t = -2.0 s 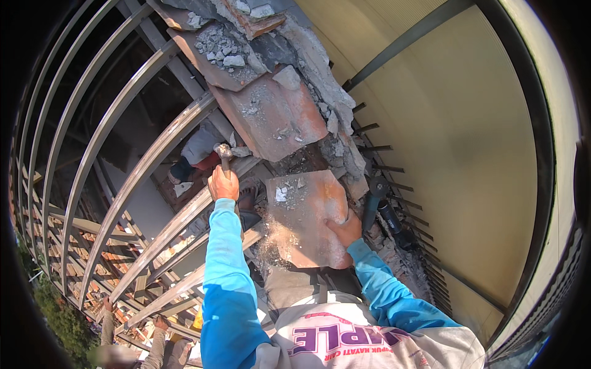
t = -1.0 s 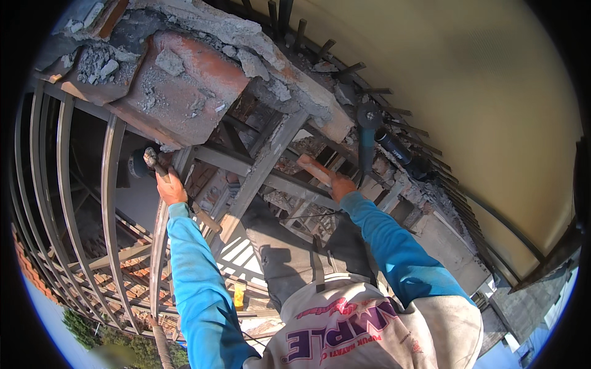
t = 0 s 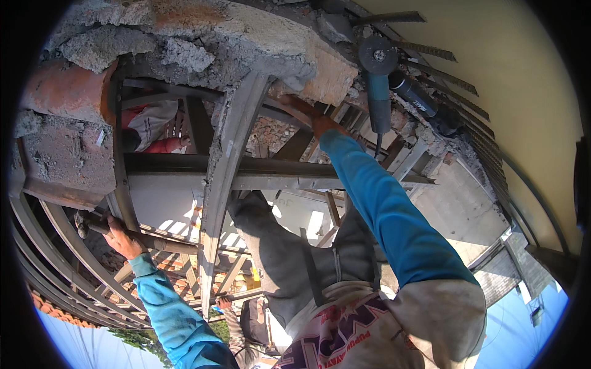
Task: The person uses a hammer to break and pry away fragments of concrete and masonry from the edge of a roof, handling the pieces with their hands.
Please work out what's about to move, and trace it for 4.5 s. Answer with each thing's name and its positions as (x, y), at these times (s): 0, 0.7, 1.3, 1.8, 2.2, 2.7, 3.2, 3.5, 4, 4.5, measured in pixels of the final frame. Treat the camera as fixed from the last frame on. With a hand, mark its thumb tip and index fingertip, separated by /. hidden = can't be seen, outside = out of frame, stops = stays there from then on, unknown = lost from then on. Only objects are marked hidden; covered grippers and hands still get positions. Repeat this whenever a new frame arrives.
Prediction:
wooden-handled hammer: (125, 235) (129, 245) (127, 248) (129, 245) (128, 244) (135, 223) (132, 199) (134, 196) (146, 229) (243, 177)
left hand: (108, 219)/(108, 210) (108, 232)/(104, 223) (111, 239)/(104, 228) (114, 232)/(108, 224) (114, 233)/(110, 227) (126, 206)/(121, 200) (133, 194)/(125, 192) (134, 194)/(127, 193) (126, 213)/(116, 202) (112, 208)/(91, 209)

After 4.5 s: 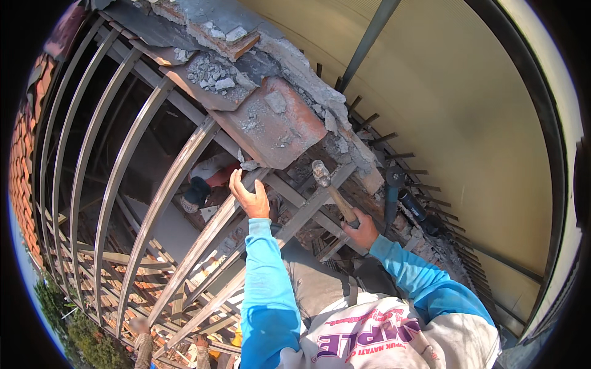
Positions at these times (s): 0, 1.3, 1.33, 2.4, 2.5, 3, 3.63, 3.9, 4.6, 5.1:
wooden-handled hammer: (337, 197) (363, 201) (363, 202) (373, 217) (371, 216) (321, 230) (320, 216) (324, 136) (297, 232) (308, 178)
small flat grey concrete chunk: (275, 101) (314, 150) (316, 158) (331, 174) (355, 183) hidden hidden hidden hidden hidden
left hand: (257, 179)/(242, 170) (318, 149)/(306, 135) (322, 156)/(311, 143) (340, 184)/(330, 167) (346, 191)/(341, 173) (246, 142)/(236, 132) (250, 146)/(244, 145) (248, 146)/(247, 143) (247, 151)/(240, 149) (236, 165)/(227, 166)
right hand: (343, 226)/(348, 214) (362, 231)/(370, 221) (363, 231)/(370, 221) (373, 247)/(381, 238) (372, 246)/(379, 237) (357, 206)/(352, 192) (345, 181)/(346, 176) (364, 154)/(364, 142) (332, 210)/(333, 202) (353, 178)/(352, 166)

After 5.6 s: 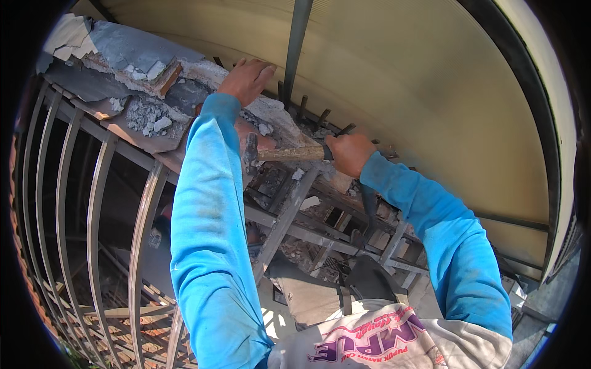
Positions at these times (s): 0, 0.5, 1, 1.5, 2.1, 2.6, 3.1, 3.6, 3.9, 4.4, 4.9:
wooden-handled hammer: (291, 153) (314, 133) (313, 121) (300, 204) (312, 129) (300, 229) (308, 256) (293, 245) (304, 159) (338, 231) (299, 214)
small grey mortar fragment: hidden hidden hidden (262, 105) (262, 105) (262, 105) (262, 105) (262, 105) (258, 98) (249, 86) (241, 74)
left hand: (267, 75)/(267, 69) (279, 66)/(277, 75) (285, 78)/(277, 88) (286, 72)/(280, 83) (285, 77)/(278, 88) (285, 76)/(279, 89) (284, 81)/(278, 98) (283, 89)/(275, 103) (274, 106)/(273, 105) (281, 92)/(270, 97) (290, 76)/(266, 85)
right hand: (338, 158)/(335, 151) (340, 151)/(342, 145) (328, 161)/(328, 156) (315, 195)/(319, 187) (333, 160)/(338, 154) (319, 189)/(319, 181) (310, 218)/(313, 211) (305, 211)/(303, 205) (340, 152)/(339, 146) (366, 234)/(363, 224) (334, 207)/(331, 197)

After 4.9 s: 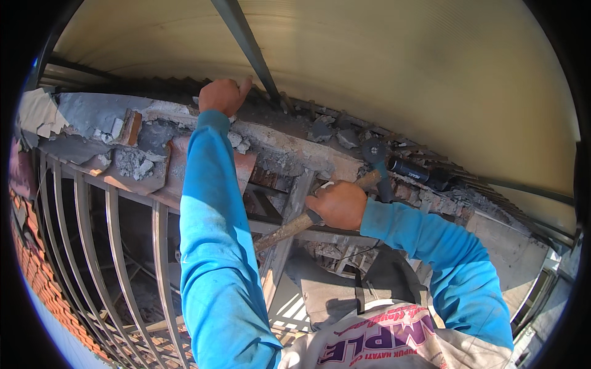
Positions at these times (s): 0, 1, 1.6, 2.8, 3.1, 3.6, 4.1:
wooden-handled hammer: (291, 228) (395, 235) (304, 249) (228, 108) (255, 191) (366, 251) (399, 235)
small grey mortar fragment: (198, 100) (343, 205) hidden hidden hidden hidden hidden
long pale mortar slab: (170, 111) (170, 111) (170, 111) (170, 111) (197, 95) (182, 84) (354, 220)
left hand: (252, 81)/(232, 98) (345, 193)/(340, 194) (254, 119)/(251, 118) (176, 70)/(187, 74) (193, 93)/(190, 82) (183, 93)/(175, 82) (347, 224)/(349, 209)
right hand: (329, 214)/(324, 204) (405, 256)/(410, 245) (332, 229)/(327, 223) (269, 107)/(267, 101) (290, 170)/(285, 164) (396, 263)/(397, 250) (411, 259)/(416, 251)

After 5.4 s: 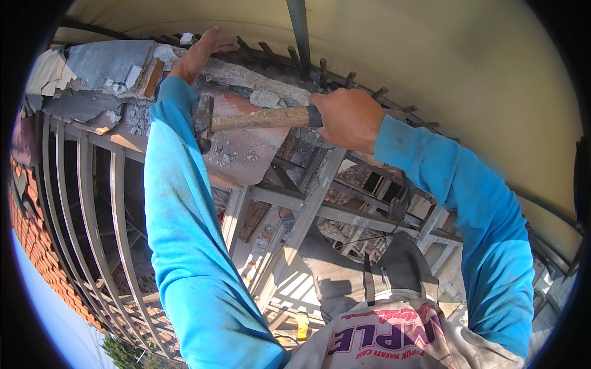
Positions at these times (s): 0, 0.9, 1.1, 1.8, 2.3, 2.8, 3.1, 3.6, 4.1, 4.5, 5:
wooden-handled hammer: (272, 118) (292, 82) (279, 145) (297, 196) (295, 195) (300, 196) (336, 197) (342, 128) (348, 125) (344, 217) (340, 215)
left hand: (220, 27)/(236, 35) (233, 28)/(240, 39) (240, 33)/(239, 41) (226, 21)/(238, 31) (229, 26)/(232, 33) (240, 40)/(238, 48) (242, 52)/(231, 58) (276, 63)/(270, 61) (298, 60)/(294, 71) (301, 66)/(299, 79) (299, 61)/(301, 75)
right hand: (328, 130)/(325, 113) (329, 91)/(331, 83) (317, 126)/(317, 121) (300, 161)/(300, 151) (302, 157)/(302, 149) (324, 173)/(322, 164) (373, 189)/(369, 177) (381, 139)/(379, 126) (387, 127)/(388, 123) (366, 192)/(362, 184) (366, 190)/(362, 183)

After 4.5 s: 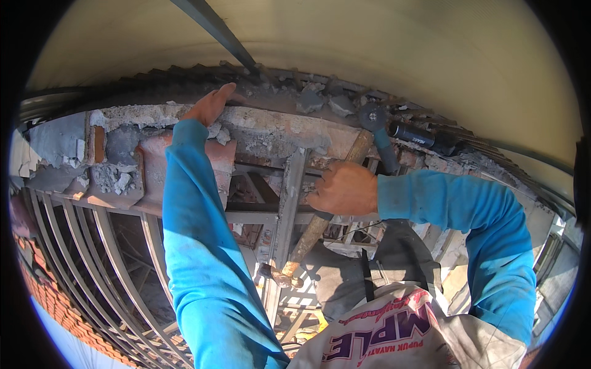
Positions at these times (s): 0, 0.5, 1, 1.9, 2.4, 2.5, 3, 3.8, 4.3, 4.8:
wooden-handled hammer: (312, 231) (308, 229) (312, 220) (299, 220) (292, 203) (306, 251) (307, 227) (278, 134) (290, 134) (280, 138)
left hand: (231, 83)/(237, 95) (228, 79)/(238, 90) (222, 82)/(233, 91) (228, 75)/(239, 87) (227, 75)/(239, 85) (229, 76)/(240, 87) (228, 76)/(238, 86) (221, 76)/(232, 84) (222, 77)/(233, 87) (228, 75)/(242, 85)
right hand: (331, 199)/(324, 192) (331, 196)/(325, 190) (329, 183)/(320, 176) (335, 199)/(330, 189) (332, 183)/(329, 175) (320, 225)/(319, 219) (333, 203)/(327, 196) (325, 123)/(320, 110) (336, 131)/(330, 119) (330, 136)/(324, 124)

